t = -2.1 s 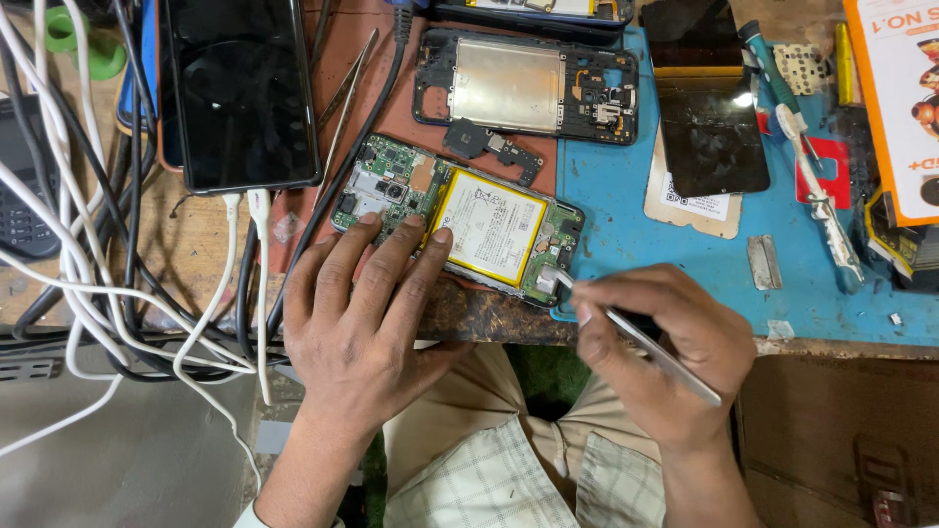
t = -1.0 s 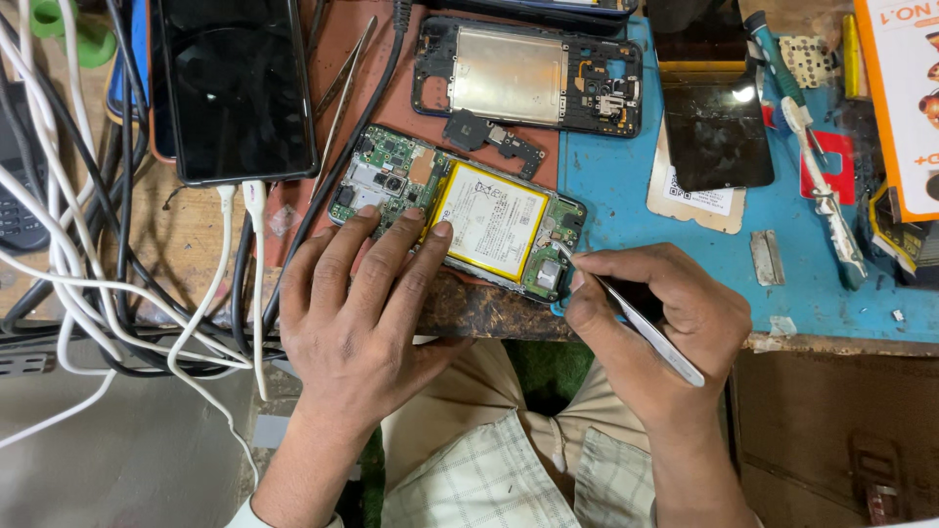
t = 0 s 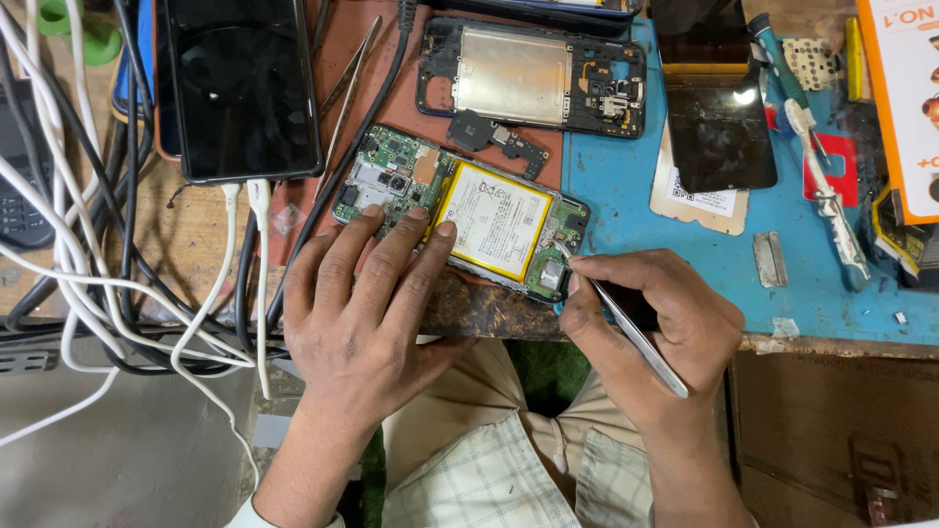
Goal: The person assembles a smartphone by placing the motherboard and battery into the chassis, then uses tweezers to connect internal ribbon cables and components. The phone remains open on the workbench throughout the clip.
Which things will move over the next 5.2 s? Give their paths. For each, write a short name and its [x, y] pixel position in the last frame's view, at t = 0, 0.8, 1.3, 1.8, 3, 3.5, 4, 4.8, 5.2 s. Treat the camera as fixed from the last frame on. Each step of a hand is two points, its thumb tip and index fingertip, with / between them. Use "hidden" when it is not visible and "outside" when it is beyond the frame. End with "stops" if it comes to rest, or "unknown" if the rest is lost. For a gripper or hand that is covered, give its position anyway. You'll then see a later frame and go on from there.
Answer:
silver curved-tip tweezers: [624, 321] hidden hidden hidden [655, 278] [651, 282] stops

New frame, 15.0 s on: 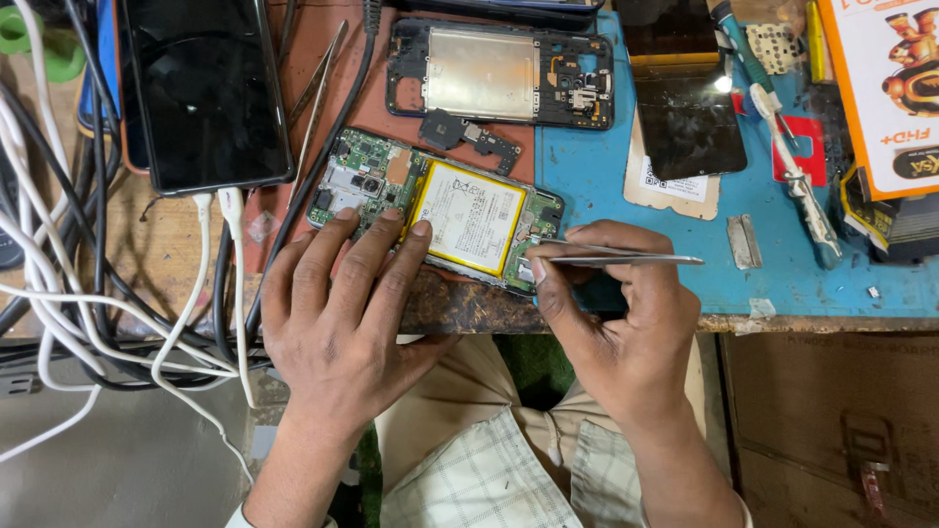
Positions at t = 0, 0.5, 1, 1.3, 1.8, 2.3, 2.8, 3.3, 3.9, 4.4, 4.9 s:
silver curved-tip tweezers: [613, 255] [617, 258] [621, 260] [624, 258] [620, 256] [616, 256] [617, 254] [620, 255] [617, 253] [621, 259] [733, 254]
right hand: [545, 275]/[584, 238] [542, 277]/[580, 241] [544, 274]/[583, 238] [544, 274]/[584, 237] [547, 275]/[586, 239] [542, 275]/[582, 239] [545, 272]/[585, 235] [545, 272]/[584, 236] [543, 271]/[581, 235] [542, 270]/[580, 234] [622, 254]/[687, 230]

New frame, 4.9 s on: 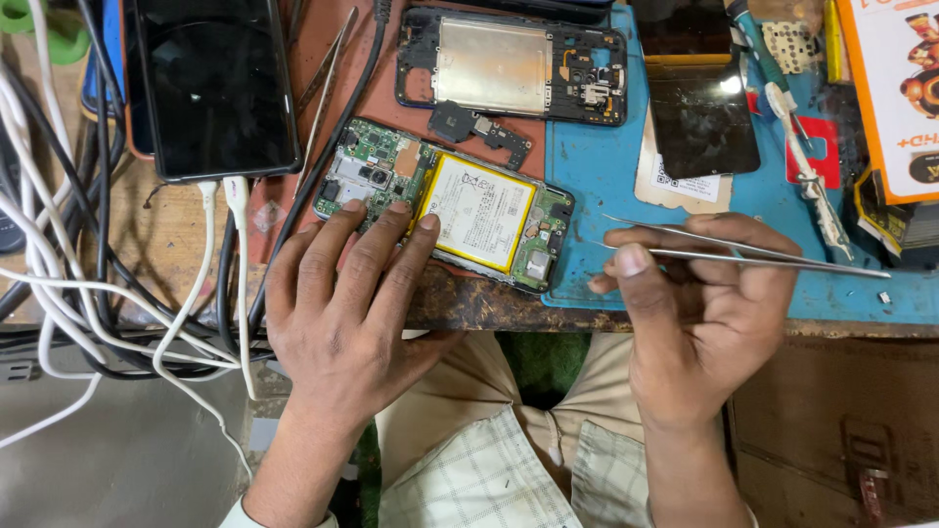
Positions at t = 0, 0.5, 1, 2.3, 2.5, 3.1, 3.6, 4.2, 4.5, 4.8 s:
silver curved-tip tweezers: [741, 255] [682, 322] [652, 269] [637, 279] [632, 280] [628, 279] [629, 277] [638, 277] [644, 279] [636, 278]
left hand: [446, 333]/[426, 222] [439, 341]/[425, 226] [438, 342]/[426, 226] [442, 341]/[427, 227] [443, 336]/[425, 226] [442, 339]/[425, 225] [440, 336]/[425, 224] [486, 308]/[509, 249] stops
right hand: [629, 253]/[695, 230] [603, 321]/[635, 284] [574, 279]/[636, 239] [560, 286]/[614, 252] [558, 287]/[610, 254] [555, 281]/[601, 251] [552, 283]/[599, 249] [558, 284]/[611, 249] stops

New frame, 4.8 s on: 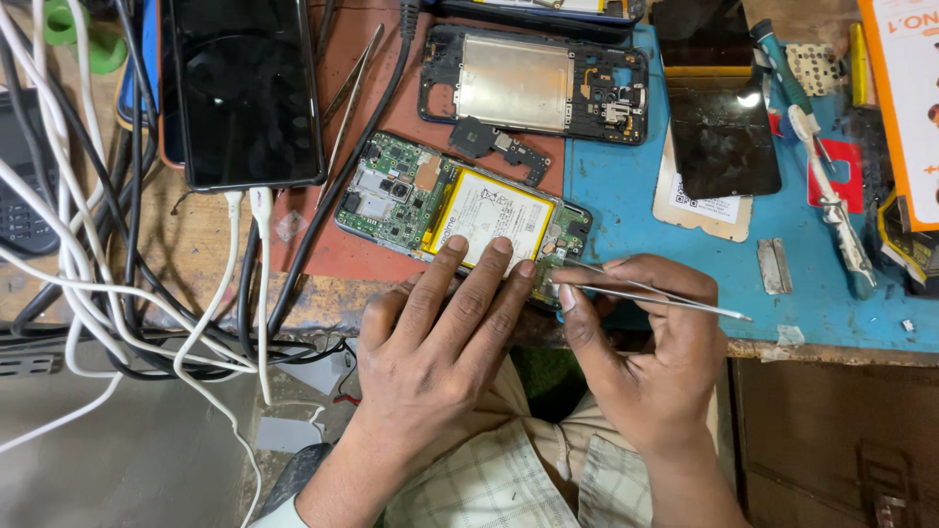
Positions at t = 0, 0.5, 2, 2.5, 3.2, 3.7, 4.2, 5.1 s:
silver curved-tip tweezers: [650, 295] [643, 291] [643, 289] [645, 291] [641, 276] [642, 275] [639, 272] [623, 294]
right hand: [573, 297]/[624, 266] [565, 295]/[617, 265] [563, 296]/[616, 262] [565, 296]/[618, 263] [567, 288]/[618, 256] [566, 287]/[616, 254] [565, 283]/[612, 250] [555, 299]/[604, 271]

